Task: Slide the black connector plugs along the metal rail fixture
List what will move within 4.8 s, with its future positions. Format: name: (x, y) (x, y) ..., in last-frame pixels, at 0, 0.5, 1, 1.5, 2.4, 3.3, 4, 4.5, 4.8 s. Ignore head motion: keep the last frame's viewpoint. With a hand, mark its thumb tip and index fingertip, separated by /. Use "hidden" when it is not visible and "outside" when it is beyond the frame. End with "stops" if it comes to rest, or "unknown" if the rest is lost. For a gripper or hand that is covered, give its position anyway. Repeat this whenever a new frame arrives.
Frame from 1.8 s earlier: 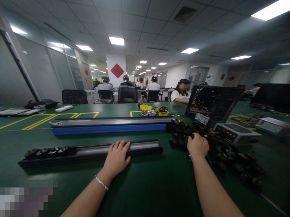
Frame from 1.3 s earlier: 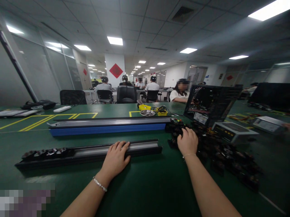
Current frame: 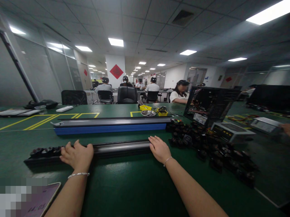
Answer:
black connector plug: (72, 146) (76, 145) (80, 146) (82, 145) (86, 145) (91, 145) (91, 146) (95, 146) (96, 145)
left hand: (88, 143)/(78, 141) (88, 143)/(79, 141) (85, 144)/(73, 142) (86, 144)/(75, 143) (91, 144)/(82, 143) (96, 143)/(89, 142) (96, 144)/(88, 147) (99, 144)/(93, 146) (101, 144)/(95, 146)
right hand: (150, 144)/(149, 138) (147, 151)/(147, 139) stops

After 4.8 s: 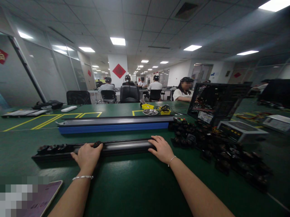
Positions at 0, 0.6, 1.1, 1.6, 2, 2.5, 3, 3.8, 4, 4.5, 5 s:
black connector plug: (97, 145) (100, 144) (103, 144) (104, 144) (107, 144) (109, 144) (110, 143) (115, 143) (118, 143) (120, 143) (123, 143)
left hand: (102, 143)/(97, 145) (106, 144)/(99, 146) (107, 144)/(101, 146) (109, 143)/(102, 145) (111, 143)/(105, 146) (113, 143)/(106, 145) (115, 143)/(108, 145) (119, 144)/(113, 144) (120, 145)/(115, 144) (121, 145)/(117, 144) (123, 146)/(120, 144)

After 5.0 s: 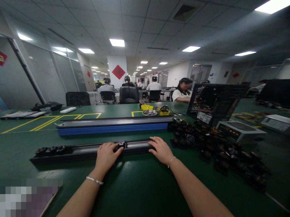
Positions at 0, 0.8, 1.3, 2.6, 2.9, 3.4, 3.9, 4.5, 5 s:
black connector plug: (122, 144) (128, 144) (132, 144) (137, 143) (138, 142) (140, 143) (142, 143) (143, 142) (145, 142)
left hand: (122, 147)/(119, 145) (126, 150)/(125, 145) (128, 152)/(128, 145) (129, 153)/(130, 143) (129, 152)/(130, 144) (128, 154)/(128, 141) stops
right hand: (150, 150)/(148, 143) (150, 150)/(148, 140) (146, 152)/(142, 143) (145, 153)/(139, 146) (145, 153)/(141, 146) (145, 152)/(143, 146) (144, 147)/(146, 140) (140, 143)/(142, 140) (143, 143)/(145, 141)

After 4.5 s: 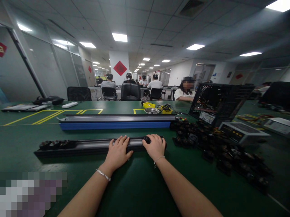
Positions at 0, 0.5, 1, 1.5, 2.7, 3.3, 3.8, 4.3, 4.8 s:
black connector plug: (147, 139) (149, 139) (149, 139) (151, 139) (155, 139) (157, 138) (160, 139) (162, 138) (166, 138)
right hand: (144, 140)/(146, 138) (146, 140)/(148, 138) (148, 141)/(150, 141) (149, 141)/(152, 140) (154, 140)/(156, 141) (156, 140)/(158, 139) (157, 140)/(159, 140) (160, 139)/(162, 138) (164, 139)/(167, 137)

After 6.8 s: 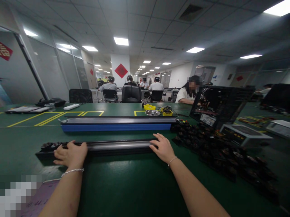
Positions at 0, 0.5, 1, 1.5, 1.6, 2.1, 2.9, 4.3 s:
black connector plug: (67, 145) (71, 144) (75, 143) (80, 143) (81, 143) (83, 142) (86, 142) (92, 142)
left hand: (84, 140)/(75, 142) (78, 143)/(66, 144) (80, 143)/(70, 144) (86, 142)/(76, 142) (87, 142)/(78, 142) (89, 142)/(80, 144) (91, 141)/(85, 144) (96, 141)/(90, 143)
right hand: (151, 146)/(150, 143) (150, 146)/(153, 148) stops

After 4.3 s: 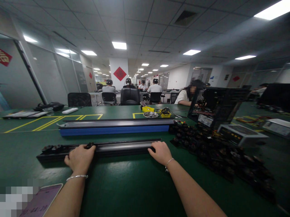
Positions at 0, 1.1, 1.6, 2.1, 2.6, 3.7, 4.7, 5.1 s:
black connector plug: (90, 146) (94, 146) (96, 145) (97, 145) (99, 145) (102, 145) stops
left hand: (94, 145)/(88, 147) (99, 145)/(94, 148) (100, 145)/(95, 149) (101, 145)/(96, 149) (104, 145)/(98, 149) (107, 145)/(101, 148) stops

